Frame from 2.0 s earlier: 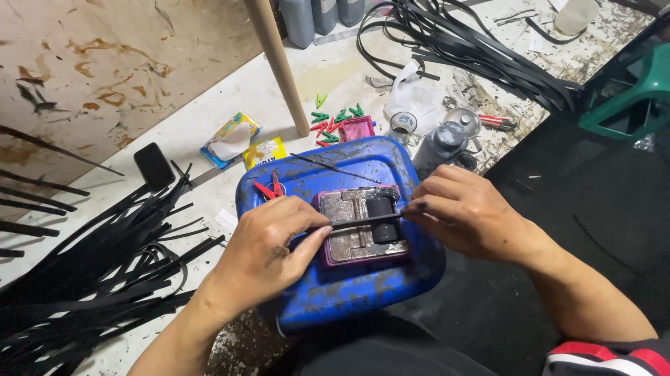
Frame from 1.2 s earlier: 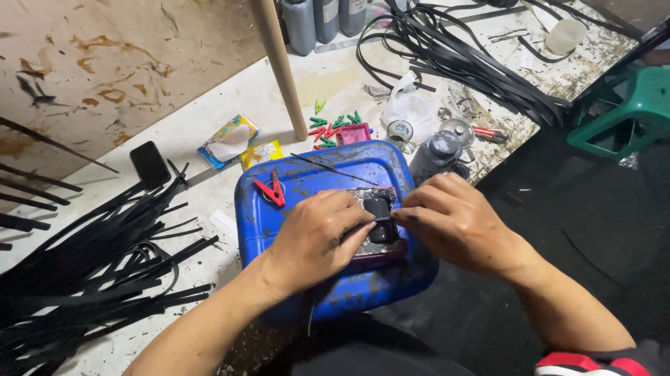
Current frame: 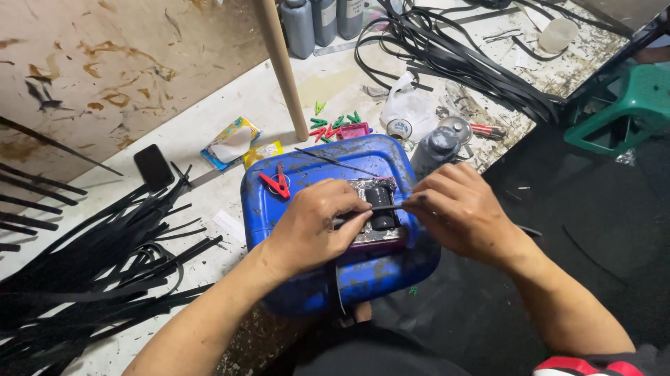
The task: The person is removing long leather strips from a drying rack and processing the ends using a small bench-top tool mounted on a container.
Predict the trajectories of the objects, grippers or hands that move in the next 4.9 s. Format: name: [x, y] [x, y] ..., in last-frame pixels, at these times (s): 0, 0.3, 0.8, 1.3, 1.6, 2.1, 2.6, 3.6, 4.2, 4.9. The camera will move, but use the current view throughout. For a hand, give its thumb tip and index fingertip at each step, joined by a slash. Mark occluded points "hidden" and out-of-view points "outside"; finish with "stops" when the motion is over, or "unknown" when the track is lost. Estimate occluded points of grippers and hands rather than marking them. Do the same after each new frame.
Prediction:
right hand: [406, 206]/[409, 206] [386, 206]/[391, 208] [386, 208]/[393, 209] [398, 208]/[406, 209] [388, 207]/[392, 210] [389, 205]/[397, 209] [398, 208]/[408, 210] [423, 209]/[434, 211] [389, 207]/[396, 212] [422, 211]/[429, 212]

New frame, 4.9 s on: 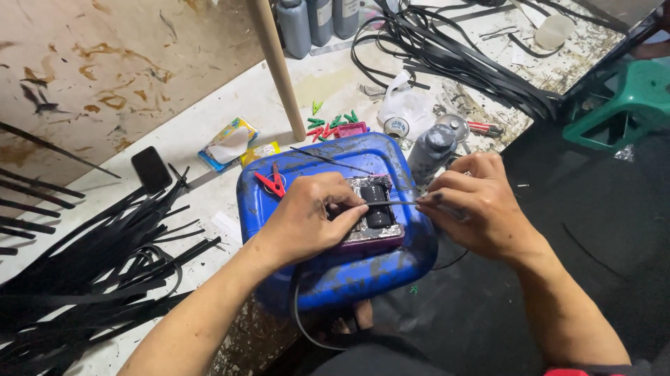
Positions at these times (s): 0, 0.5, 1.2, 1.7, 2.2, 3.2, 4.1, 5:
black leather strip: [390, 203] [386, 202] [393, 205] [392, 202] [381, 204] [387, 204] [393, 203] [417, 204]
left hand: [360, 209]/[362, 210] [363, 209]/[363, 210] [364, 211]/[365, 211] [364, 209]/[364, 210] [367, 208]/[365, 208] [366, 209]/[364, 209] [376, 209]/[371, 213] [386, 203]/[381, 210]
right hand: [418, 207]/[425, 208] [407, 204]/[411, 205] [423, 203]/[427, 204] [420, 204]/[422, 204] [392, 207]/[396, 204] [405, 202]/[410, 206] [411, 200]/[417, 205] [436, 192]/[459, 210]

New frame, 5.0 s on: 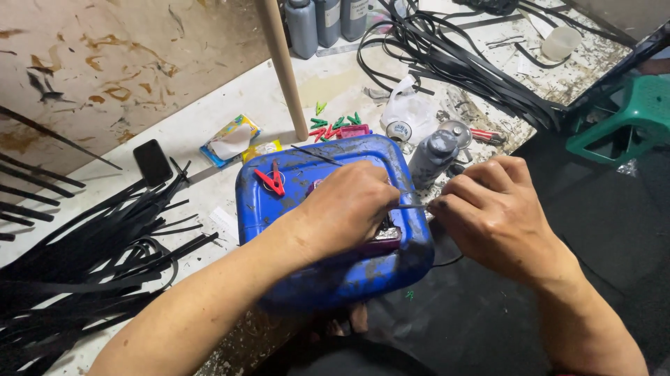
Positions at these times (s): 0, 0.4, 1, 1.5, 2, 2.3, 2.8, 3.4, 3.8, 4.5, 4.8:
black leather strip: [412, 207] [419, 202] [413, 199] [410, 198] [435, 222] [419, 252] [395, 276] [354, 306] [348, 308] [363, 316] [367, 315]
thin black applicator stick: [328, 160] [328, 160] [328, 160] [328, 160] [328, 160] [328, 160] [328, 160] [322, 150] [320, 148] [409, 169] [405, 172]
left hand: [381, 205]/[376, 212] [394, 205]/[398, 205] [392, 201]/[400, 198] [394, 202]/[400, 199] [407, 224]/[409, 211] [412, 264]/[406, 262] [389, 277]/[397, 294] [343, 305]/[349, 312] [341, 308]/[345, 317] [356, 320]/[361, 331] [363, 321]/[365, 327]
right hand: [432, 196]/[454, 214] [447, 185]/[463, 212] [448, 198]/[451, 212] [443, 199]/[443, 213] [474, 217]/[488, 256] [438, 269]/[457, 286] [417, 300]/[426, 283] [331, 157]/[334, 150] [333, 156]/[336, 150] [430, 174]/[417, 167] [419, 175]/[411, 171]

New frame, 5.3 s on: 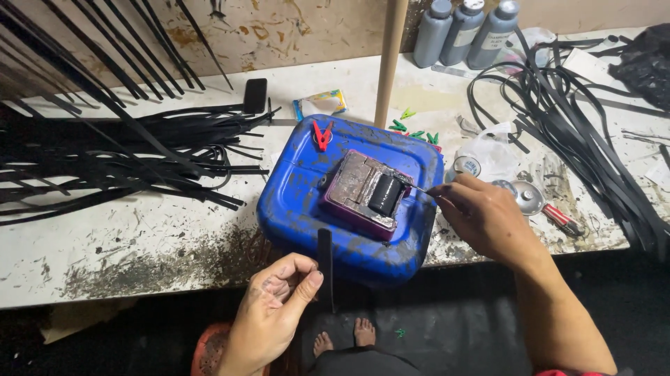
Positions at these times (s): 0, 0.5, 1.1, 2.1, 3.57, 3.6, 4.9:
black leather strip: [326, 273] [327, 273] [326, 274] [312, 273] outside outside outside
thin black applicator stick: [424, 190] [420, 192] [421, 206] [399, 134] hidden hidden hidden
left hand: [319, 273]/[319, 281] [321, 274]/[321, 282] [319, 277]/[319, 281] [306, 273]/[304, 281] outside outside outside
right hand: [437, 202]/[430, 194] [431, 204]/[426, 197] [430, 221]/[428, 213] [404, 150]/[407, 139] outside outside outside

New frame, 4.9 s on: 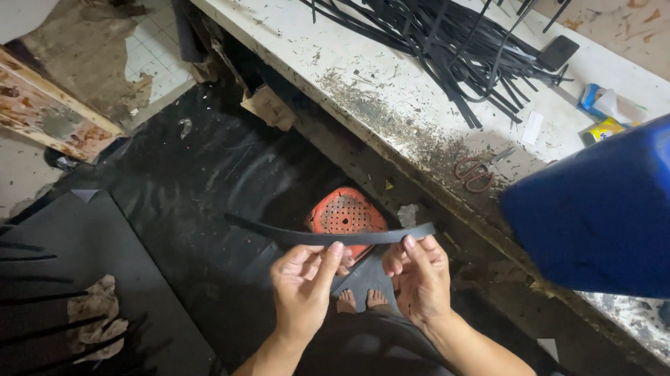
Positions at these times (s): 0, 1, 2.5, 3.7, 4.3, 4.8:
black leather strip: [333, 239] [363, 256] [342, 255] [318, 257] [426, 275] [422, 272]
left hand: [340, 249]/[344, 253] [370, 266]/[379, 267] [329, 263]/[338, 278] [321, 268]/[324, 261] [415, 292]/[420, 284] [398, 280]/[404, 274]
right hand: [407, 239]/[402, 250] [427, 246]/[421, 259] [393, 246]/[389, 257] [417, 220]/[414, 233] [488, 255]/[486, 267] outside

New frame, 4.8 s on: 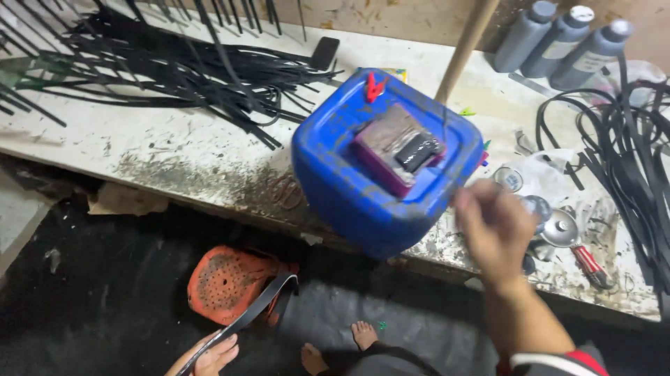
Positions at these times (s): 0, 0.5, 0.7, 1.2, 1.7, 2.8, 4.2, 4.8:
black leather strip: [243, 320] [260, 323] [262, 325] [255, 324] [247, 329] outside outside outside
thin black applicator stick: [445, 125] [446, 113] [457, 116] [443, 169] [420, 213] [264, 375] outside outside
left hand: [209, 346]/[226, 332] [221, 349]/[238, 347] [215, 351]/[230, 345] [234, 347]/[238, 330] [220, 350]/[233, 339] outside outside outside
right hand: [453, 195]/[453, 210] [446, 127]/[457, 137] [459, 138]/[467, 145] [450, 184]/[451, 180] [429, 227]/[429, 221] outside outside outside

